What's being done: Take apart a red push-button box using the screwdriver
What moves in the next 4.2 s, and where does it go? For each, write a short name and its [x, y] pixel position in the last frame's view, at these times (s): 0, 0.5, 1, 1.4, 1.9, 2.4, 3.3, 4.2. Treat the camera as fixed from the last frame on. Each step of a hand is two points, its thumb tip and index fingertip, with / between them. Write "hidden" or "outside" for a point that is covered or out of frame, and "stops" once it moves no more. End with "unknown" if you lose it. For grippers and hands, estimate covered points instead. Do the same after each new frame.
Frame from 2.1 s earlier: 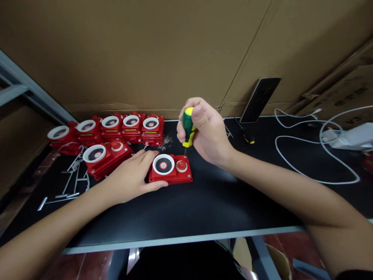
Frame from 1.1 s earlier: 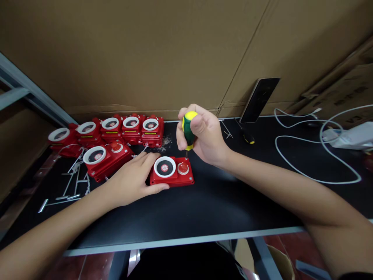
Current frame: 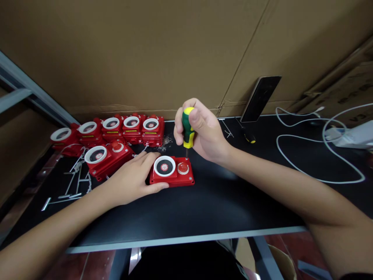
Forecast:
right hand: [189, 106]/[186, 118] [187, 104]/[182, 119] [199, 88]/[176, 124] [184, 116]/[188, 123] [199, 92]/[178, 125] [196, 105]/[189, 123] [197, 105]/[186, 123] [198, 94]/[183, 132]

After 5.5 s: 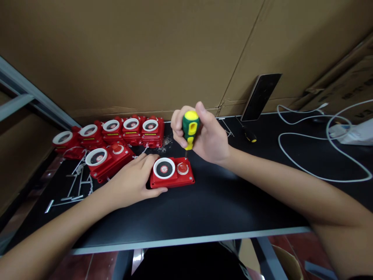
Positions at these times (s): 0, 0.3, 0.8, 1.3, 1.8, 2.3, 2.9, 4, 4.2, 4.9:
green and yellow screwdriver: [190, 131] [193, 134] [189, 133] [189, 132] [190, 129] [188, 131] [192, 134] [226, 112] [227, 131] [247, 128]
small silver screw: [186, 159] [186, 159] [186, 159] [186, 159] [186, 159] [186, 159] [186, 159] [196, 156] [206, 168] [224, 161]
left hand: [166, 188]/[161, 166] [165, 188]/[160, 165] [165, 188]/[160, 165] [165, 188]/[161, 165] [165, 188]/[161, 166] [165, 188]/[161, 166] [166, 188]/[161, 165] [165, 188]/[161, 166] [165, 187]/[161, 162] [163, 181]/[161, 157]
right hand: [200, 93]/[183, 131] [203, 97]/[183, 126] [195, 101]/[182, 131] [194, 105]/[186, 128] [193, 104]/[183, 129] [193, 108]/[180, 133] [207, 102]/[179, 133] [286, 40]/[219, 110] [225, 110]/[226, 123] [262, 95]/[240, 122]

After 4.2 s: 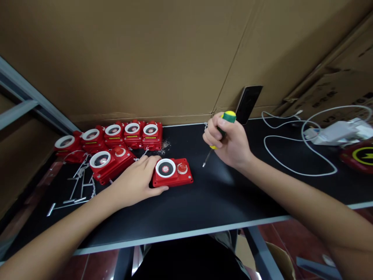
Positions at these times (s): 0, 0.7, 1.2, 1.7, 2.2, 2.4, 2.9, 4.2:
green and yellow screwdriver: [220, 134] [237, 131] [248, 130] [242, 150] [246, 119] [237, 141] [227, 136] [216, 149]
small silver screw: [204, 165] [219, 160] [238, 153] [237, 158] [229, 145] [229, 146] hidden hidden
right hand: [218, 116]/[219, 127] [246, 105]/[231, 126] [229, 120]/[237, 129] [240, 160]/[244, 158] [232, 123]/[240, 128] [231, 145]/[235, 145] [224, 140]/[227, 141] [220, 133]/[215, 149]

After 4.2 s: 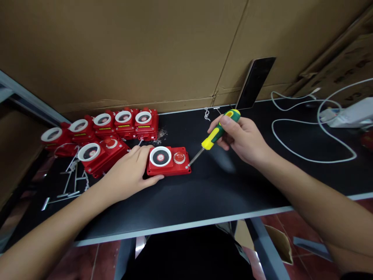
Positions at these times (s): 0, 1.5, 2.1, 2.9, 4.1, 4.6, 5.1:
green and yellow screwdriver: [214, 136] [194, 143] [199, 143] [205, 147] [220, 140] [216, 142] [209, 139]
right hand: [218, 116]/[214, 137] [161, 92]/[187, 120] unknown

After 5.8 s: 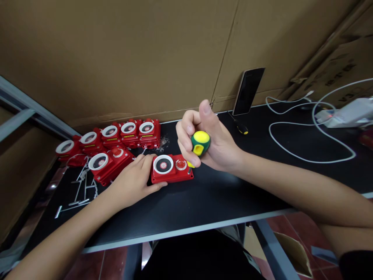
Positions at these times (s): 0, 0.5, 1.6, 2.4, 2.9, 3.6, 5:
green and yellow screwdriver: [199, 146] [198, 144] [200, 144] [204, 145] [203, 148] [201, 145] [190, 140]
right hand: [205, 93]/[191, 135] [206, 93]/[188, 137] [217, 95]/[190, 137] [218, 96]/[198, 141] [214, 105]/[195, 148] [219, 122]/[194, 138] [211, 111]/[179, 139]

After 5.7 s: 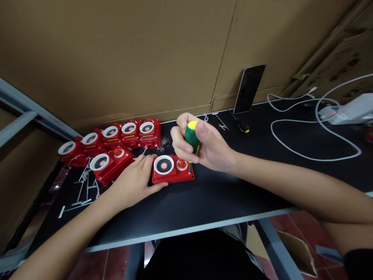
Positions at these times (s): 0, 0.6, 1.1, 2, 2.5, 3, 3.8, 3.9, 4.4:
green and yellow screwdriver: [193, 138] [190, 139] [190, 139] [203, 164] [203, 173] [236, 118] [229, 121] [230, 118] [230, 124]
small silver screw: [191, 173] [191, 173] [191, 173] [186, 169] [188, 171] [219, 118] [220, 125] hidden hidden
left hand: [166, 182]/[159, 162] [165, 183]/[159, 161] [165, 183]/[159, 162] [167, 182]/[160, 164] [167, 178]/[165, 156] stops
right hand: [209, 119]/[186, 135] [201, 114]/[181, 138] [201, 110]/[177, 139] [188, 169]/[195, 167] [190, 171]/[194, 172] [223, 121]/[219, 121] [222, 124]/[221, 124] [223, 121]/[221, 122] [214, 122]/[214, 125]

